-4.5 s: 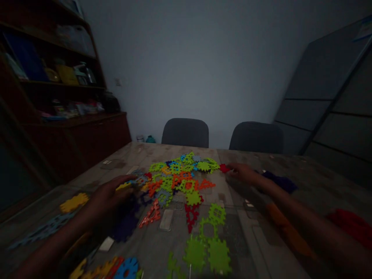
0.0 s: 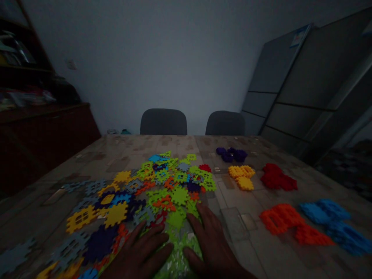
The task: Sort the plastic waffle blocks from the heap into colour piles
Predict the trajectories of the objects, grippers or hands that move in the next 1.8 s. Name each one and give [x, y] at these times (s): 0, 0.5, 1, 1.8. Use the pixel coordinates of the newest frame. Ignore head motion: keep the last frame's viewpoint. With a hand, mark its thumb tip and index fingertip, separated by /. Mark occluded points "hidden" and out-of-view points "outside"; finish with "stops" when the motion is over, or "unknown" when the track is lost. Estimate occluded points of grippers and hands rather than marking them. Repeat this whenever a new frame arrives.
right hand: [187, 256]/[187, 218] [240, 175]/[232, 175] [223, 232]/[214, 219] [202, 233]/[195, 221]

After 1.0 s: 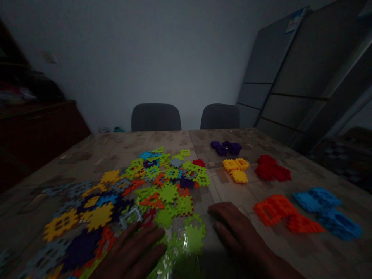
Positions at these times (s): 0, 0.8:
left hand: outside/[163, 252] [134, 268]/[148, 251]
right hand: [216, 228]/[207, 215] [195, 231]/[187, 219]

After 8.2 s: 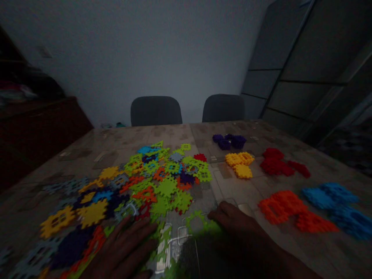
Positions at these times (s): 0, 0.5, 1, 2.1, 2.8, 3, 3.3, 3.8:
stack of green square blocks: hidden hidden [167, 261] [175, 275] [171, 278] [174, 271] [175, 275] [175, 275]
left hand: [147, 274]/[157, 245] [169, 278]/[182, 255] outside/[164, 232] [146, 262]/[155, 232] [152, 271]/[167, 257] [147, 263]/[165, 249] [158, 266]/[170, 266] [142, 258]/[159, 244]
right hand: [224, 245]/[208, 219] [219, 232]/[207, 227] [225, 249]/[204, 216] outside/[184, 258] [183, 272]/[180, 257] [193, 267]/[182, 241] [193, 216]/[184, 207] [170, 197]/[174, 187]

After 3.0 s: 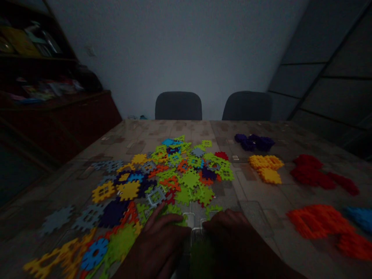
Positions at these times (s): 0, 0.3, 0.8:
left hand: [174, 242]/[190, 235] [183, 248]/[194, 251] [171, 237]/[186, 228]
right hand: [213, 257]/[203, 232] [215, 211]/[206, 200] [193, 189]/[196, 180]

